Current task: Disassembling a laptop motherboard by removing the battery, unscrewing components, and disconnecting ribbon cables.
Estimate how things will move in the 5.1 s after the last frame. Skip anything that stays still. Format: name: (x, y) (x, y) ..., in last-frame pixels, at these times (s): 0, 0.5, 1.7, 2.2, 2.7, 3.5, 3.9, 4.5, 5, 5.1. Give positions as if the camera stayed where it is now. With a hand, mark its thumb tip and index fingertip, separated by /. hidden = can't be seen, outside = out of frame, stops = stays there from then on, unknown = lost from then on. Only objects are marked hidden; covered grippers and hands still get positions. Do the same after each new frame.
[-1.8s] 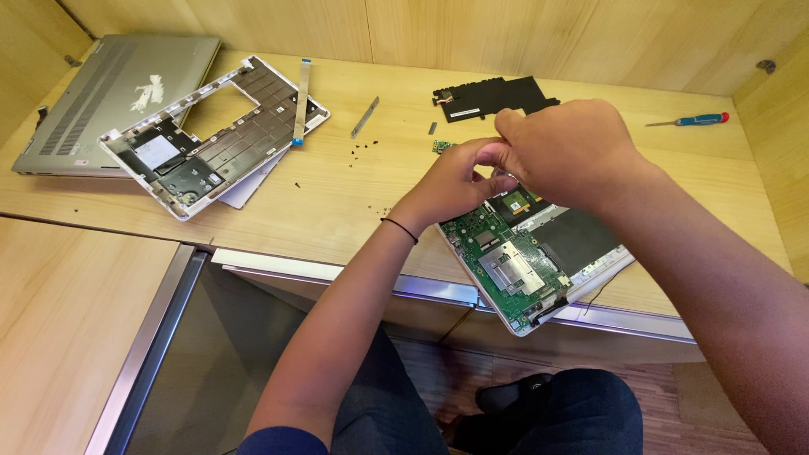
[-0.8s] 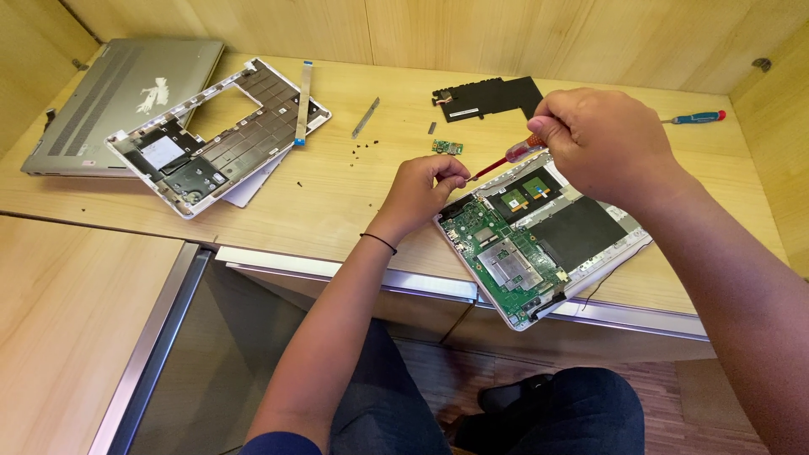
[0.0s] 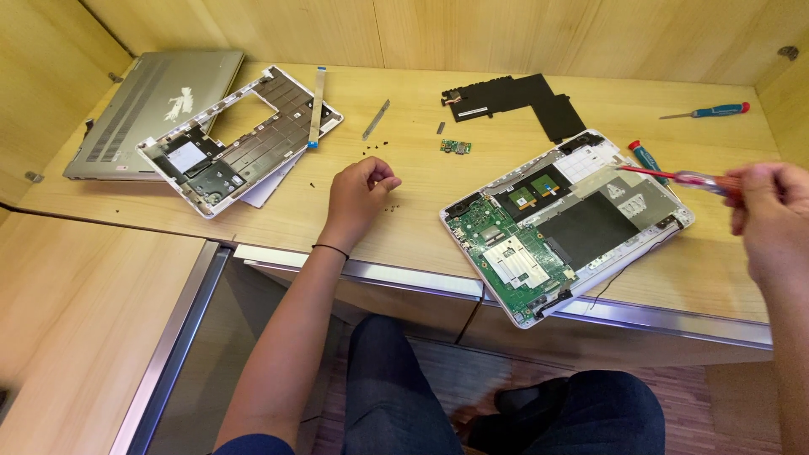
red-handled screwdriver: (698, 181) (770, 214) (743, 201) (740, 200) (735, 205) stops
green laptop motherboard: (506, 253) (506, 253) (506, 253) (506, 253) (506, 253) (515, 247) (525, 246) (536, 250) (537, 239) (536, 237)
left hand: (397, 180)/(391, 183) (387, 182)/(387, 191) (385, 189)/(391, 184) (387, 192)/(390, 193) (435, 245)/(442, 221) (444, 253)/(449, 208) (443, 251)/(448, 207) (444, 251)/(451, 211) (447, 252)/(456, 210) (458, 250)/(460, 210)
right hand: (753, 164)/(739, 176) outside/(804, 218) (749, 221)/(764, 207) (764, 228)/(767, 216) (586, 251)/(582, 246) (557, 237)/(556, 230) (572, 246)/(566, 239) (582, 249)/(573, 241) (583, 235)/(573, 227) (584, 233)/(568, 223)

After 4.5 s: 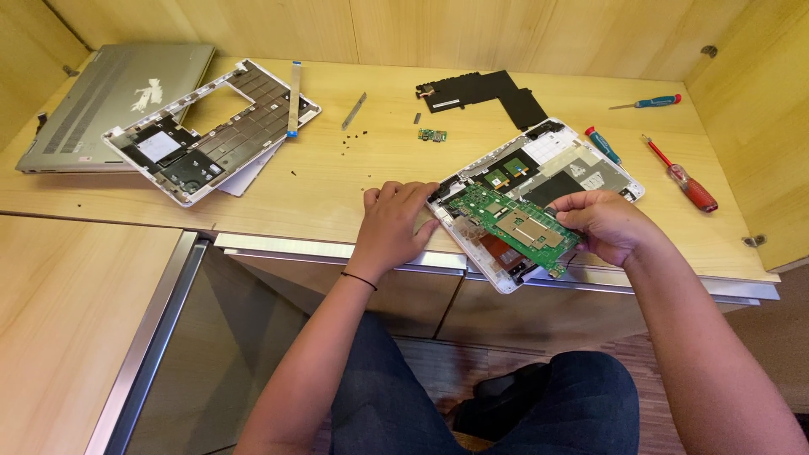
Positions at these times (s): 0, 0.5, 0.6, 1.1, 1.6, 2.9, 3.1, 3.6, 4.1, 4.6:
left hand: (432, 227)/(437, 188) (435, 228)/(441, 187) (445, 225)/(446, 186) (456, 226)/(457, 221) (470, 234)/(466, 229) (477, 244)/(478, 245) (478, 246)/(481, 250) (442, 239)/(448, 229) (448, 227)/(451, 205) (448, 231)/(451, 216)

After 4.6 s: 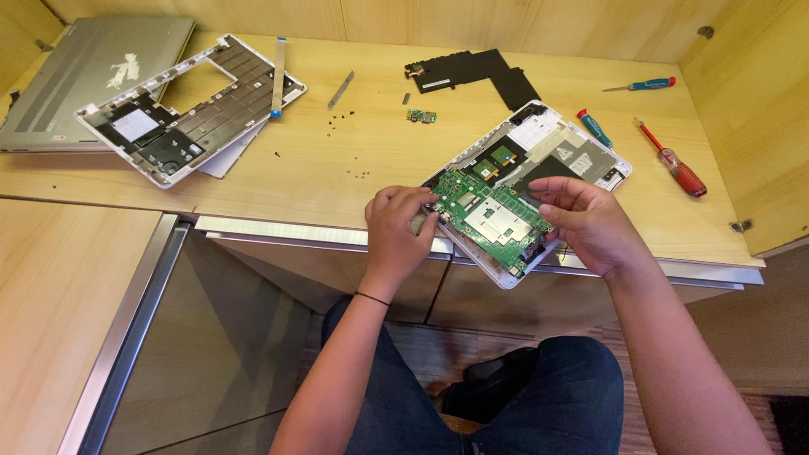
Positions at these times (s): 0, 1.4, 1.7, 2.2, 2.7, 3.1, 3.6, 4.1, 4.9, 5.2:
green laptop motherboard: (490, 217) (501, 201) (501, 200) (495, 199) (492, 205) (491, 210) (489, 210) (489, 210) (478, 220) (482, 218)
left hand: (434, 216)/(436, 200) (444, 221)/(445, 209) (465, 225)/(444, 211) (461, 221)/(460, 216) (463, 235)/(457, 225) (462, 236)/(458, 231) (462, 232)/(459, 228) (427, 225)/(438, 215) (421, 227)/(431, 211) (438, 240)/(453, 212)
right hand: (537, 213)/(531, 184) (506, 221)/(514, 202) (505, 219)/(512, 202) (498, 222)/(518, 200) (495, 226)/(519, 204) (493, 231)/(519, 207) (491, 231)/(514, 210) (488, 237)/(513, 215) (480, 262)/(496, 228) (483, 265)/(493, 234)

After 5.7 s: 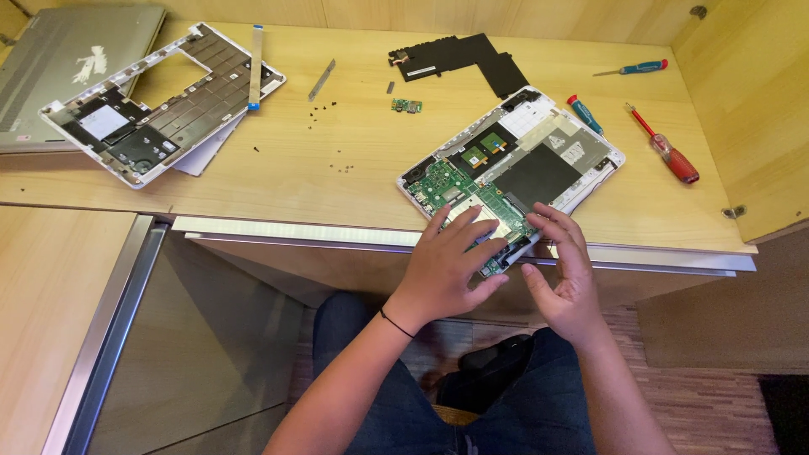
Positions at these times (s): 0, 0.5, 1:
left hand: (503, 279)/(506, 245) (504, 272)/(501, 239) (514, 259)/(504, 232)
right hand: (521, 265)/(528, 219) (534, 254)/(547, 227) (524, 259)/(533, 244)

